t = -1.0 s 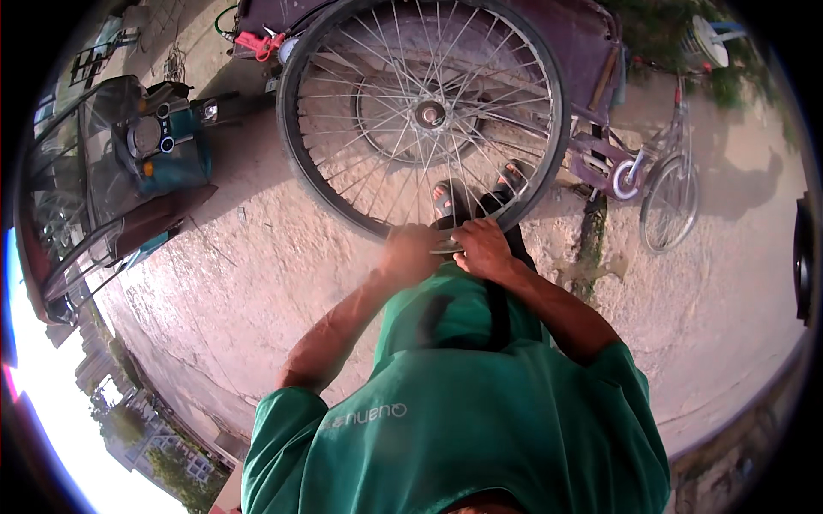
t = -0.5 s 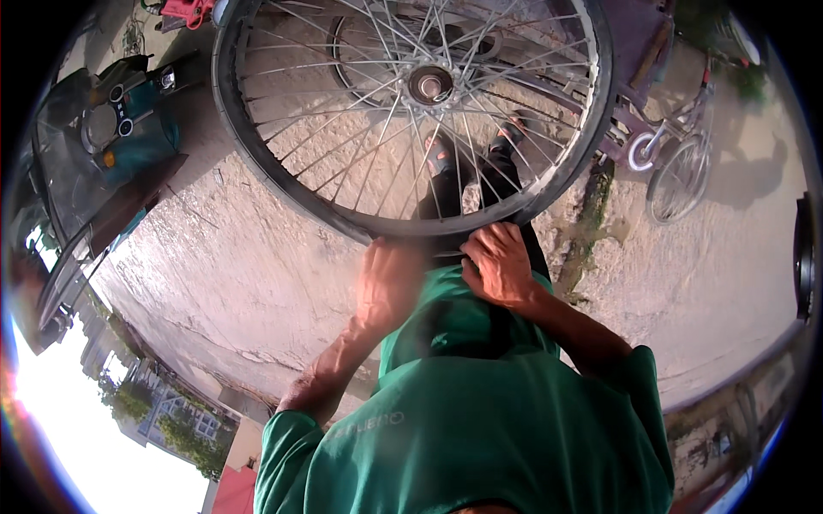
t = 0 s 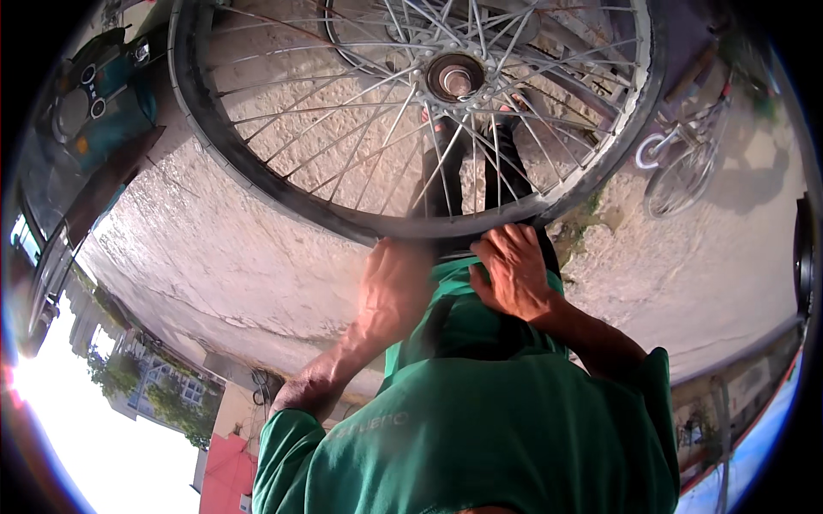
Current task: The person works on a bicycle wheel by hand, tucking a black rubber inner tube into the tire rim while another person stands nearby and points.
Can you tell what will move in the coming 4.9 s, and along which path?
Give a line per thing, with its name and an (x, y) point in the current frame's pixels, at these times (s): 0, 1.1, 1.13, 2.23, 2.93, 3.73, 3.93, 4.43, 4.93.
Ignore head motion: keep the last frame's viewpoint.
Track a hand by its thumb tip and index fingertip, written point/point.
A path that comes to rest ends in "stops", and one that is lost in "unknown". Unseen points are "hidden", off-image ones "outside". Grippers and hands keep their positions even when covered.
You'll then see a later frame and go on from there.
spoked bicycle wheel with black tire and inner tube: (454, 78) (457, 70) (456, 72) (464, 69) (476, 79) (455, 58) (469, 56) (460, 56) (461, 52)
left hand: (430, 284)/(428, 253) (241, 103)/(204, 107) (245, 106)/(207, 110) (369, 180)/(334, 183) (292, 172)/(278, 150) (370, 192)/(363, 191) (432, 239)/(426, 229) (425, 229)/(422, 209) (479, 251)/(474, 225)
right hand: (478, 270)/(479, 251) (539, 183)/(536, 164) (536, 185)/(533, 164) (455, 222)/(453, 198) (448, 252)/(452, 225) (474, 253)/(473, 229) (475, 249)/(473, 225) (488, 235)/(484, 206) (523, 227)/(523, 205)

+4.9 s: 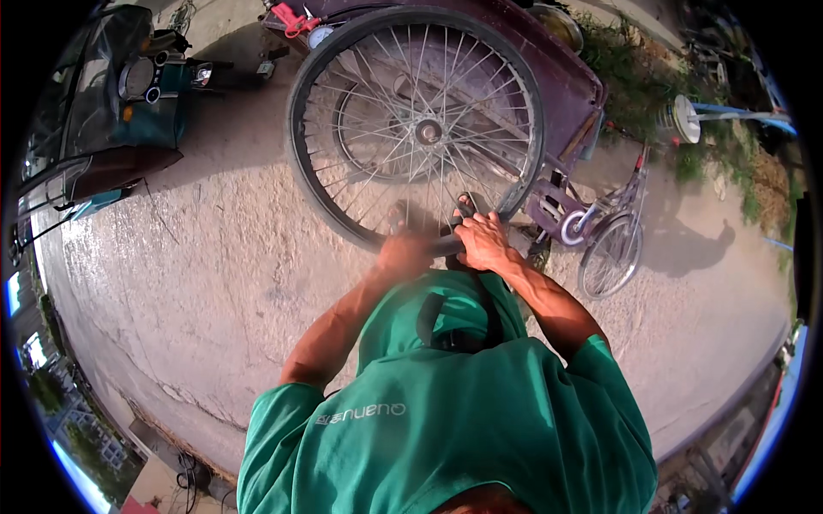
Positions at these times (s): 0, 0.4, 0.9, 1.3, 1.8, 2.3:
left hand: (429, 263)/(426, 247) (435, 263)/(431, 250) (403, 254)/(400, 243) (451, 254)/(449, 237) (443, 261)/(438, 251) (447, 263)/(444, 253)
right hand: (462, 254)/(462, 237) (469, 251)/(470, 247) (502, 227)/(494, 211) (480, 244)/(474, 229) (473, 248)/(472, 245) (487, 241)/(483, 234)

